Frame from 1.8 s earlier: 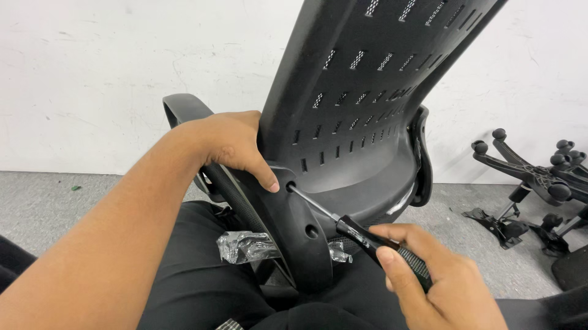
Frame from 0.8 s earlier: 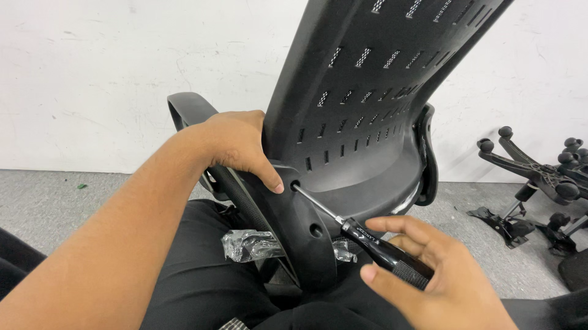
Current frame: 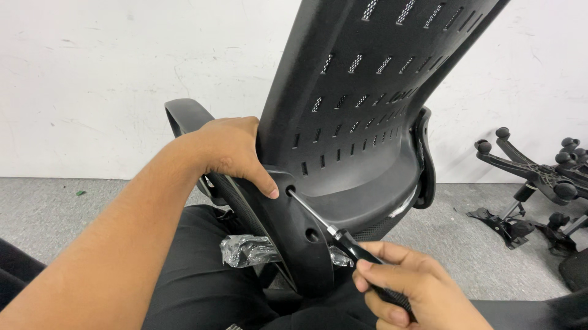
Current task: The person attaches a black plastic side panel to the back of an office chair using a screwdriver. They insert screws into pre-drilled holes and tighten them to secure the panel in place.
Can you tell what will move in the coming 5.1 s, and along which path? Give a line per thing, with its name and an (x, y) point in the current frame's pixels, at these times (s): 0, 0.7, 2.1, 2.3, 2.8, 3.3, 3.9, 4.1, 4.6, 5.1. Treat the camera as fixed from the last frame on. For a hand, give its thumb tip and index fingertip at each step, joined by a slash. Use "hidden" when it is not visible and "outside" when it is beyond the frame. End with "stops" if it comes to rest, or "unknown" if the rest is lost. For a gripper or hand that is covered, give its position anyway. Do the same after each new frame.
black-handled Phillips screwdriver: (350, 246) (350, 233) (350, 238) (351, 240) (349, 239) (345, 246) (344, 234) (337, 246) stops
right hand: (364, 267)/(354, 250) (372, 257)/(361, 232) (366, 255)/(377, 215) (364, 270)/(361, 237) (373, 247)/(355, 238) (350, 277)/(347, 234) (362, 254)/(355, 234) (352, 256)/(332, 238) (358, 278)/(348, 230) (346, 269)/(342, 232)

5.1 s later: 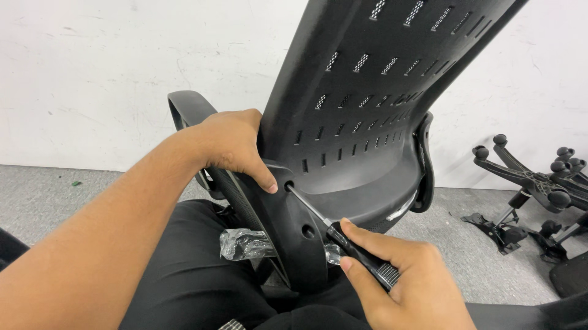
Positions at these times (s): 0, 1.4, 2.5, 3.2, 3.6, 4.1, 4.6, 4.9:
black-handled Phillips screwdriver: (343, 240) (338, 232) (361, 236) (356, 236) (348, 240) (329, 242) (227, 263) (172, 299)
brass screw: hidden hidden (247, 168) (211, 145) (215, 146) (218, 151) (220, 156) (220, 156)
left hand: (266, 192)/(250, 137) (266, 186)/(256, 138) (241, 164)/(235, 126) (222, 133)/(222, 107) (224, 136)/(222, 93) (219, 130)/(212, 111) (102, 226)/(104, 226) (62, 324)/outside
right hand: (349, 264)/(346, 227) (349, 248)/(342, 229) (367, 255)/(368, 230) (362, 258)/(360, 229) (353, 260)/(352, 234) (336, 263)/(330, 227) (247, 282)/(233, 252) (198, 313)/(182, 286)

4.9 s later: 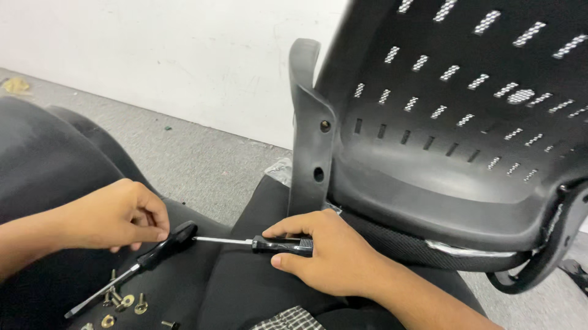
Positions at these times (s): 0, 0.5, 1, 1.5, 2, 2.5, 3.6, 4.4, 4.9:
black-handled Phillips screwdriver: (259, 244) (250, 251) (253, 246) (334, 200) (478, 199) (506, 214) (522, 215) (465, 224) (476, 230)
black office chair: (433, 134) (433, 134) (433, 134) (433, 134) (433, 134) (449, 138) (438, 134) (416, 123) (425, 125)
brass screw: hidden hidden (119, 271) (230, 172) (312, 151) (335, 144) (315, 117) (344, 134) (456, 195)
left hand: (167, 236)/(157, 241) (111, 283)/(123, 280) (112, 277)/(109, 273) (226, 173)/(232, 167) (304, 143)/(309, 140) (333, 134)/(334, 137) (312, 110)/(307, 112) (345, 124)/(340, 124) (456, 181)/(457, 177)
right hand: (281, 264)/(267, 237) (266, 270)/(257, 248) (272, 265)/(261, 241) (355, 229)/(346, 203) (485, 223)/(488, 206) (511, 235)/(528, 224) (514, 234)/(514, 225) (462, 251)/(462, 241) (468, 255)/(460, 244)

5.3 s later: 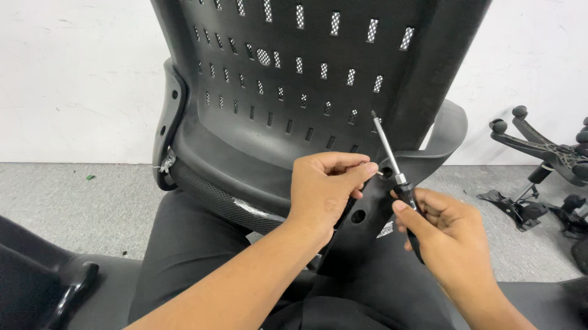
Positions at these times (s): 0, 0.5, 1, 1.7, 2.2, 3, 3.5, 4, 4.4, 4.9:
black-handled Phillips screwdriver: (402, 187) (417, 180) (422, 177) (425, 165) (443, 165) (434, 179) (463, 177) (491, 168) (486, 159) (477, 152)
black office chair: (285, 117) (282, 121) (283, 119) (283, 119) (283, 119) (283, 119) (283, 119) (306, 120) (304, 122) (311, 122)
brass screw: (379, 173) (383, 173) (387, 173) (385, 170) (383, 170) (371, 173) (387, 178) (425, 170) (429, 159) (430, 156)
left hand: (374, 166)/(372, 161) (388, 178)/(380, 170) (390, 182)/(382, 175) (394, 179)/(374, 176) (394, 178)/(378, 166) (380, 182)/(371, 170) (401, 187)/(381, 173) (442, 177)/(414, 170) (443, 164)/(411, 169) (437, 160)/(409, 166)
right hand: (396, 206)/(391, 206) (403, 192)/(410, 192) (408, 191)/(414, 192) (399, 185)/(402, 177) (402, 185)/(405, 178) (390, 195)/(396, 185) (418, 192)/(420, 189) (448, 176)/(450, 172) (445, 164)/(448, 163) (439, 159)/(441, 164)

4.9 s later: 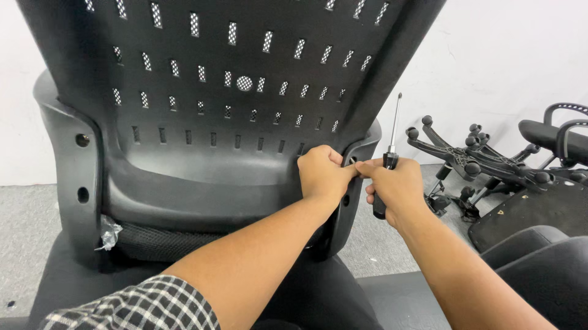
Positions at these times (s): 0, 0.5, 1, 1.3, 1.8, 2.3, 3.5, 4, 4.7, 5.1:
black-handled Phillips screwdriver: (390, 158) (383, 148) (390, 148) (385, 148) (386, 146) (387, 134) (388, 129) (389, 127) (393, 136) (385, 134)
black office chair: (239, 133) (239, 133) (251, 129) (254, 129) (252, 129) (265, 129) stops
brass screw: (354, 162) hidden hidden hidden hidden hidden hidden (366, 135) (369, 135) (364, 135)
left hand: (360, 165)/(336, 172) (359, 164)/(342, 165) (271, 140)/(266, 144) (181, 100)/(169, 97) (127, 59)/(106, 54) (145, 70)/(114, 66) (151, 73)/(114, 70) (149, 69)/(115, 69) (151, 72)/(112, 78) (156, 71)/(117, 77)
right hand: (361, 165)/(363, 169) (356, 159)/(363, 167) (367, 155)/(369, 158) (364, 153)/(368, 152) (366, 153)/(370, 153) (367, 144)/(371, 144) (368, 132)/(371, 140) (371, 135)/(371, 140) (375, 133)/(373, 139) (365, 126)/(366, 137)

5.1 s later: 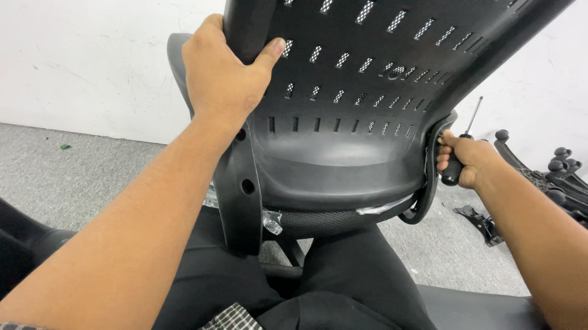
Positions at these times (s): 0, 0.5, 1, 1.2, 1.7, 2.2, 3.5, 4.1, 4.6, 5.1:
black-handled Phillips screwdriver: (464, 141) (471, 142) (461, 140) (463, 138) (472, 148) (473, 152) (465, 146) (469, 143) (477, 143) (479, 144)
left hand: (281, 44)/(244, 44) (283, 43)/(245, 40) (282, 43)/(246, 42) (282, 42)/(241, 35) (278, 42)/(237, 34) (278, 44)/(239, 32) (279, 43)/(241, 18) (280, 42)/(241, 22) (278, 44)/(241, 30) (278, 45)/(240, 36)
right hand: (442, 129)/(441, 141) (443, 134)/(448, 140) (428, 147)/(441, 150) (429, 150)/(444, 154) (449, 144)/(446, 144) (445, 149)/(448, 144) (436, 144)/(443, 145) (452, 140)/(448, 146) (447, 148)/(450, 143) (447, 141)/(452, 143)

